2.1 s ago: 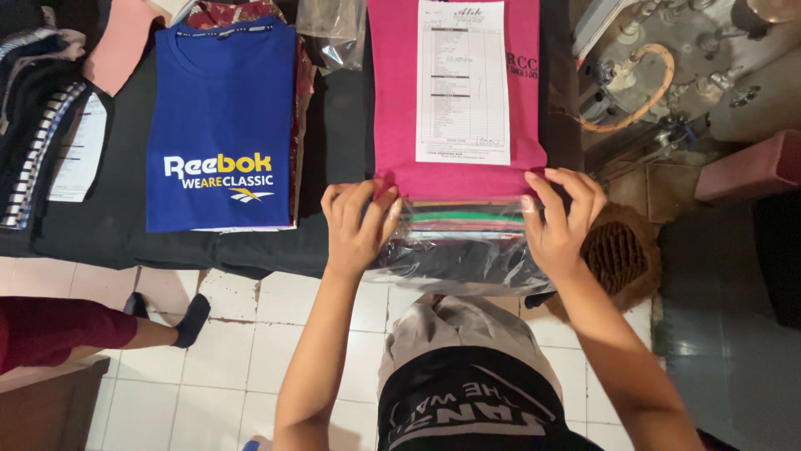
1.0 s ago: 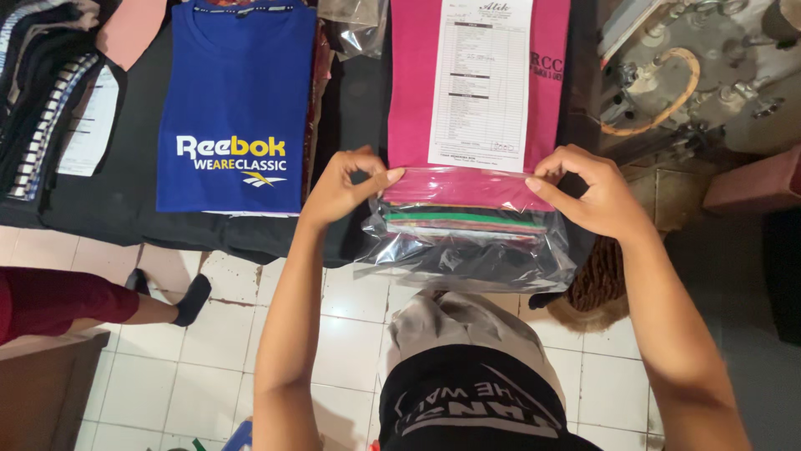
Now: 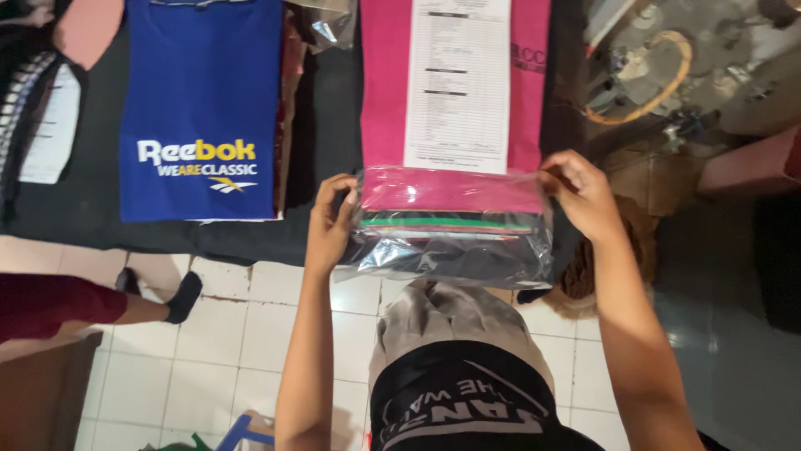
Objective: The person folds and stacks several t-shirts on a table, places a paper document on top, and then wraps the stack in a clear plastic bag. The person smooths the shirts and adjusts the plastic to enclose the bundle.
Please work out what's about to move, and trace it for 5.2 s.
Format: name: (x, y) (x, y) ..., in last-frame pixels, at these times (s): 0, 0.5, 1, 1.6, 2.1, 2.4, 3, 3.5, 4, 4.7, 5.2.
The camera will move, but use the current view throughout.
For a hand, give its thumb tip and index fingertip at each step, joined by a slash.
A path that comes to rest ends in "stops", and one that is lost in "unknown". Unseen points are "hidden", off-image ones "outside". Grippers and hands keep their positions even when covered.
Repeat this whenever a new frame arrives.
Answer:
clear plastic bag: (453, 225) (456, 224) (453, 231) (451, 241) (444, 229) (440, 220) (434, 217) (433, 208) (440, 195) (448, 201) (435, 212)
left hand: (355, 197)/(356, 186) (365, 208)/(365, 196) (352, 188)/(354, 180) (401, 182)/(393, 170) (382, 188)/(392, 174) (382, 191)/(396, 172) (389, 178)/(408, 147) (407, 149)/(409, 140) (407, 120)/(403, 111) (413, 123)/(404, 114) (386, 121)/(380, 114)
right hand: (543, 179)/(543, 170) (539, 199)/(536, 187) (546, 189)/(544, 180) (513, 183)/(518, 173) (510, 183)/(512, 167) (499, 177)/(515, 175) (491, 174)/(483, 155) (497, 162)/(501, 156) (495, 127)/(501, 121) (535, 184)/(535, 170) (530, 164)/(530, 152)

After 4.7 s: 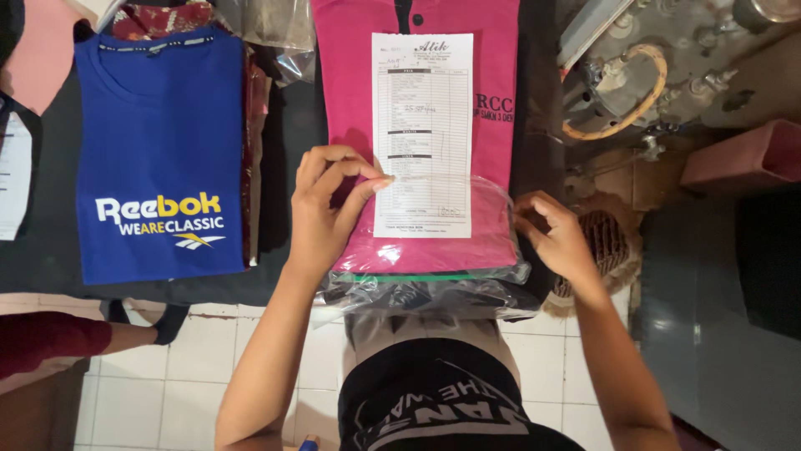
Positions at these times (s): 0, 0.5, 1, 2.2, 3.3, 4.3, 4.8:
clear plastic bag: (425, 251) (413, 262) (392, 273) (409, 261) (417, 258) (405, 254) (429, 243)
left hand: (384, 183)/(373, 174) (355, 182)/(348, 174) (315, 240)/(321, 231) (353, 243)/(346, 228) (352, 231)/(348, 225) (317, 189)/(314, 173) (374, 185)/(374, 171)
right hand: (517, 221)/(517, 208) (512, 204)/(511, 191) (310, 240)/(303, 223) (318, 216)/(316, 207) (323, 210)/(331, 204) (336, 194)/(327, 175) (511, 188)/(509, 172)

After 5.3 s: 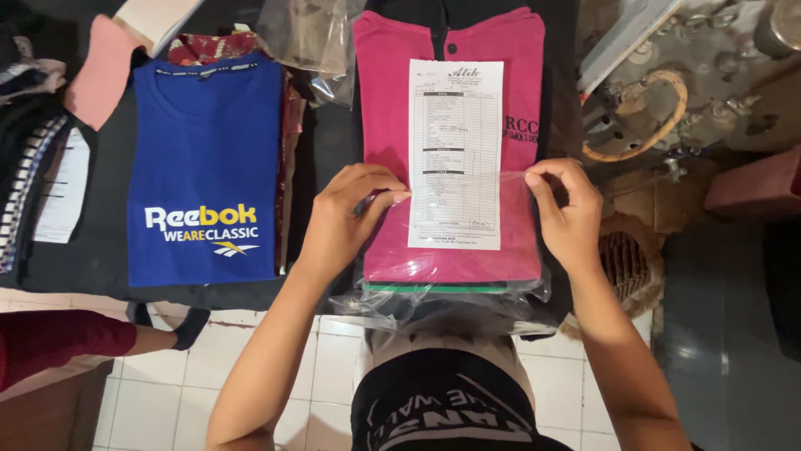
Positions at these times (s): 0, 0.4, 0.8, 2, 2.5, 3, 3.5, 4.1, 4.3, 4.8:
clear plastic bag: (453, 256) (453, 245) (441, 257) (455, 256) (451, 263) (450, 255) (442, 250) (433, 249) (428, 247) (421, 247)
left hand: (402, 199)/(397, 186) (405, 159)/(401, 152) (433, 158)/(447, 135) (510, 198)/(513, 195) (507, 168)/(512, 170) (453, 99)/(455, 74) (380, 182)/(376, 170) (350, 215)/(360, 201) (369, 365)/(381, 355) (391, 428)/(395, 417)
right hand: (530, 175)/(535, 174) (529, 155)/(532, 155) (542, 218)/(541, 205) (532, 225)/(536, 220) (528, 196)/(529, 196) (543, 163)/(546, 155) (485, 168)/(490, 156) (486, 147)/(492, 140) (495, 147)/(499, 140) (502, 157)/(507, 158)

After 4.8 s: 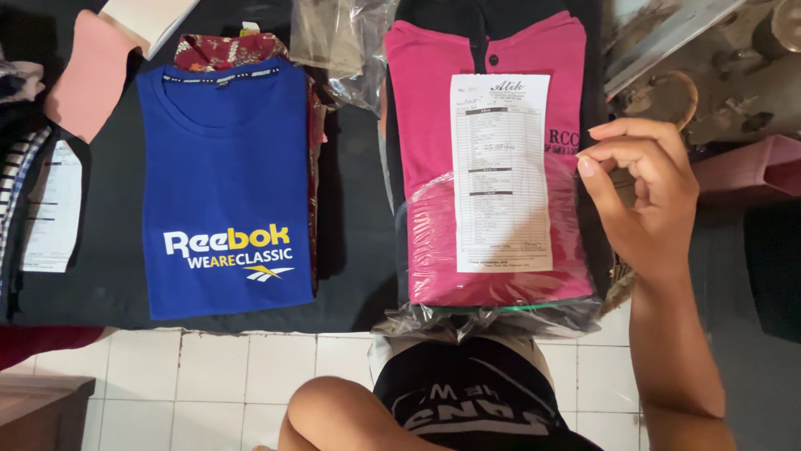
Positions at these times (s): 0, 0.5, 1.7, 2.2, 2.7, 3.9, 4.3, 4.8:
clear plastic bag: (494, 257) (493, 262) (496, 279) (498, 267) (496, 269) (504, 267) (503, 264) (498, 250)
left hand: outside outside (388, 227)/(392, 225) (410, 228)/(418, 218) (415, 229)/(420, 220) (431, 224)/(428, 214) (420, 208)/(417, 203) (418, 186)/(418, 169)
right hand: (585, 162)/(592, 163) (589, 164)/(597, 165) (435, 222)/(428, 202) (406, 231)/(411, 204) (413, 192)/(405, 182) (411, 196)/(407, 182) (426, 189)/(408, 182) (392, 178)/(384, 159)

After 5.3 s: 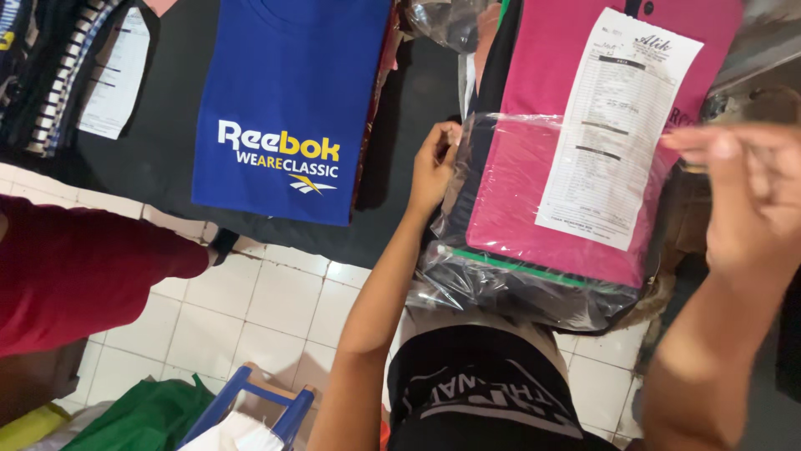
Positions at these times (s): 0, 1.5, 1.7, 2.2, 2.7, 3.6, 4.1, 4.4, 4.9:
clear plastic bag: (541, 225) (561, 252) (562, 249) (562, 230) (558, 222) (543, 210) (551, 221) (559, 223) (547, 223)
left hand: (458, 143)/(460, 133) (541, 154)/(554, 136) (550, 148)/(555, 127) (555, 106)/(559, 94) (560, 71)/(554, 67) (529, 71)/(526, 72) (512, 76)/(510, 72) (436, 126)/(431, 112) (451, 167)/(462, 163)
right hand: (708, 136)/(701, 134) (659, 203)/(667, 191) (656, 191)/(668, 185) (673, 148)/(687, 148) (673, 124)/(676, 122) (635, 181)/(641, 175) (641, 153)/(642, 145) (718, 142)/(724, 129) (470, 133)/(472, 115)

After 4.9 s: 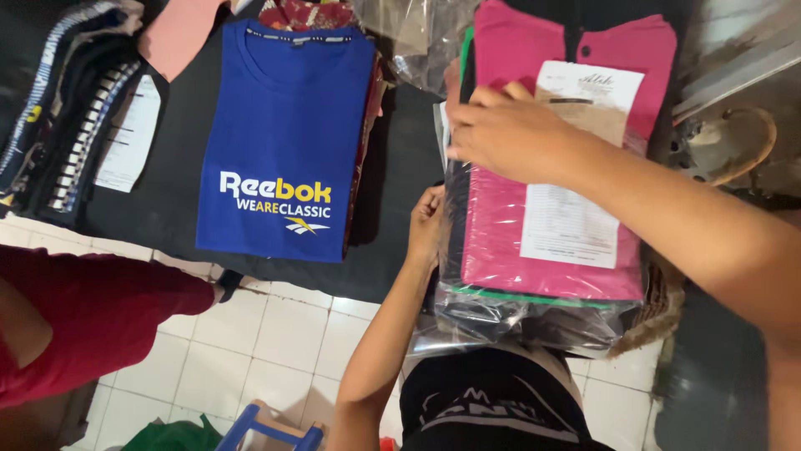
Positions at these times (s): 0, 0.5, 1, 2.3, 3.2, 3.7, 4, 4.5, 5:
clear plastic bag: (538, 241) (546, 238) (543, 238) (549, 246) (554, 246) (554, 245) stops
left hand: (446, 195)/(456, 190) (462, 197)/(464, 185) (458, 194)/(467, 189) (500, 183)/(488, 134) (503, 190)/(493, 142) (503, 189)/(493, 141) (501, 189)/(491, 140) (501, 187)/(490, 139) (516, 161)/(512, 112)
right hand: (455, 165)/(457, 148) (474, 180)/(478, 165) (463, 164)/(460, 155) (618, 214)/(624, 171) (621, 215)/(630, 171) (623, 213)/(632, 169) (621, 214)/(632, 168) (621, 213)/(631, 167) (666, 182)/(646, 130)

